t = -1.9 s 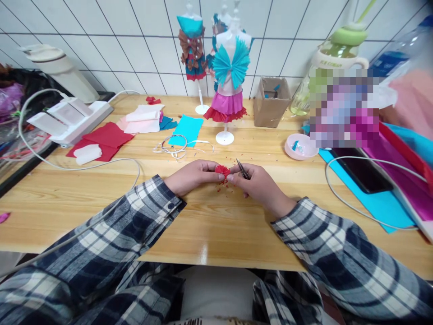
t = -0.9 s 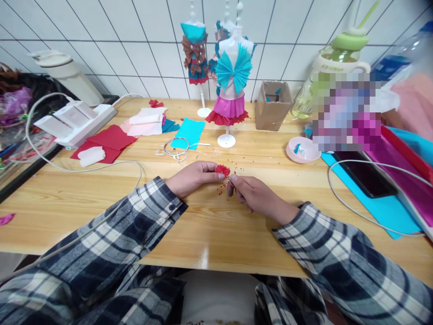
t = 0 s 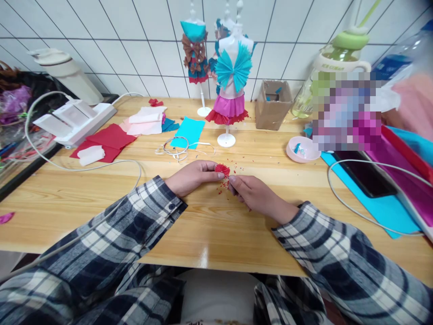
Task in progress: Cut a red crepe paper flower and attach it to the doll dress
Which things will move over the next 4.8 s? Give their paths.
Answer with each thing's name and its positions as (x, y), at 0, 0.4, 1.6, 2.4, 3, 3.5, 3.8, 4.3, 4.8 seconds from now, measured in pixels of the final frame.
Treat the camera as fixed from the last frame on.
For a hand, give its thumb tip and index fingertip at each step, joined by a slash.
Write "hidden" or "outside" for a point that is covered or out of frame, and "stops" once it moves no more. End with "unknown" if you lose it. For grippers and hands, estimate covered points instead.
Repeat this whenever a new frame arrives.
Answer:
black thread snips: (235, 187) (236, 189) (234, 190) (244, 174) (234, 184) (233, 183) (233, 184) (235, 183) (233, 188)
right hand: (230, 176)/(234, 194) (230, 177)/(231, 199) (227, 181)/(237, 201) (230, 182)/(231, 181) (235, 171)/(231, 190) (233, 173)/(233, 190) (231, 174)/(235, 191) (234, 172)/(234, 192) (230, 178)/(235, 196)

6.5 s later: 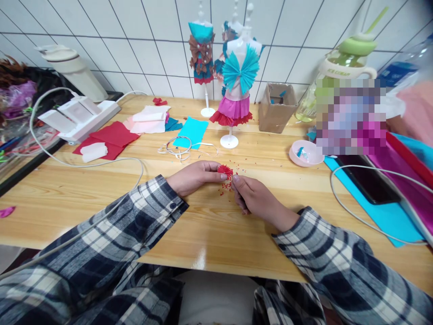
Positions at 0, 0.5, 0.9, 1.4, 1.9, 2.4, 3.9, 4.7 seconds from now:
black thread snips: (239, 193) (237, 189) (235, 191) (239, 191) (245, 180) (250, 173) (240, 189) (238, 195)
left hand: (229, 178)/(231, 178) (225, 179)/(229, 180) (225, 182)/(230, 184) (225, 182)/(229, 183) (229, 187)/(228, 190) (235, 184)/(234, 185) (229, 176)/(230, 177) (230, 177)/(230, 179)
right hand: (232, 175)/(237, 195) (234, 176)/(233, 196) (231, 179)/(235, 199) (234, 178)/(243, 199) (230, 186)/(231, 183) (235, 178)/(238, 182) (238, 177)/(236, 192) (232, 179)/(236, 196)

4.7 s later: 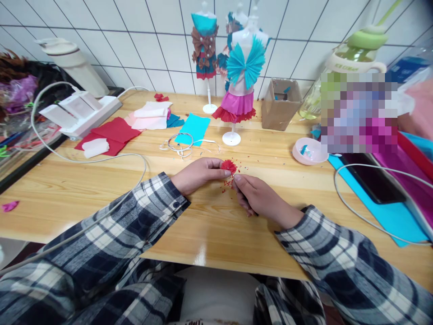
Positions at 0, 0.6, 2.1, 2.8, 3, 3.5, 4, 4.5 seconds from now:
black thread snips: (241, 192) (238, 188) (238, 192) (243, 198) (239, 191) (254, 171) stops
right hand: (234, 176)/(239, 193) (235, 177)/(236, 196) (232, 178)/(240, 195) (235, 175)/(234, 193) (234, 175)/(234, 190) (236, 176)/(237, 175) (240, 169)/(238, 175) (239, 174)/(240, 178)

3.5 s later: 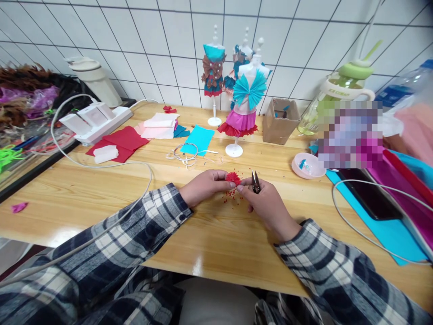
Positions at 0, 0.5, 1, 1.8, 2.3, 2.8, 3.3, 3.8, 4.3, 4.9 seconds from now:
red crepe paper flower: (233, 179) (232, 180) (235, 185) (232, 188) (233, 187) (233, 190) (236, 190) stops
left hand: (238, 186)/(237, 187) (236, 187)/(235, 189) (237, 192)/(241, 191) (236, 196)/(235, 199) (237, 196)/(235, 199) (236, 198)/(236, 198) (238, 198)/(234, 198) (237, 194)/(236, 194) stops
right hand: (238, 187)/(239, 186) (243, 180)/(240, 186) (241, 185)/(242, 189) (239, 191)/(240, 192) (238, 194)/(237, 194) (242, 192)/(242, 192) (243, 194)/(246, 196) (239, 193)/(240, 193) (238, 193)/(240, 193) (238, 193)/(240, 196)

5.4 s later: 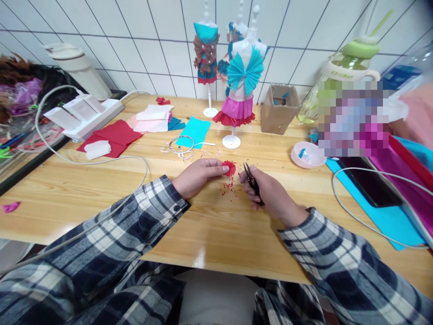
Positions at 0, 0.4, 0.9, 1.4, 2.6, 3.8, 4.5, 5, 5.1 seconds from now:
black thread snips: (252, 181) (243, 193) stops
right hand: (246, 167)/(240, 182) (237, 174)/(237, 194) (236, 175)/(239, 193) (235, 176)/(237, 196) (233, 178)/(241, 198) (238, 172)/(239, 194) stops

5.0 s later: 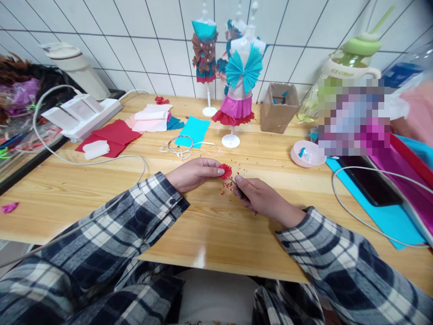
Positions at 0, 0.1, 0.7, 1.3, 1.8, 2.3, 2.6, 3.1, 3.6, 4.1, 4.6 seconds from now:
red crepe paper flower: (225, 172) (225, 171) (227, 172) (226, 173) (226, 177) (226, 178) (226, 177) (224, 172) (228, 178) (227, 177) (229, 184)
black thread snips: (240, 190) (240, 189) (240, 189) (241, 189) (240, 192) (240, 192) (240, 192) (249, 185) (249, 175) stops
left hand: (225, 172)/(227, 174) (225, 172)/(227, 173) (228, 173)/(229, 173) (227, 175)/(227, 176) (227, 178)/(228, 180) (226, 179)/(227, 179) (226, 178)/(227, 179) (225, 174)/(226, 174) (229, 179)/(229, 179) (228, 179)/(228, 178) (232, 186)/(230, 188)
right hand: (234, 175)/(240, 197) (235, 174)/(238, 196) (235, 173)/(240, 194) (236, 173)/(237, 197) (233, 177)/(239, 200) (234, 176)/(240, 200) (233, 177)/(241, 200) (240, 172)/(243, 194) (234, 183)/(233, 182) stops

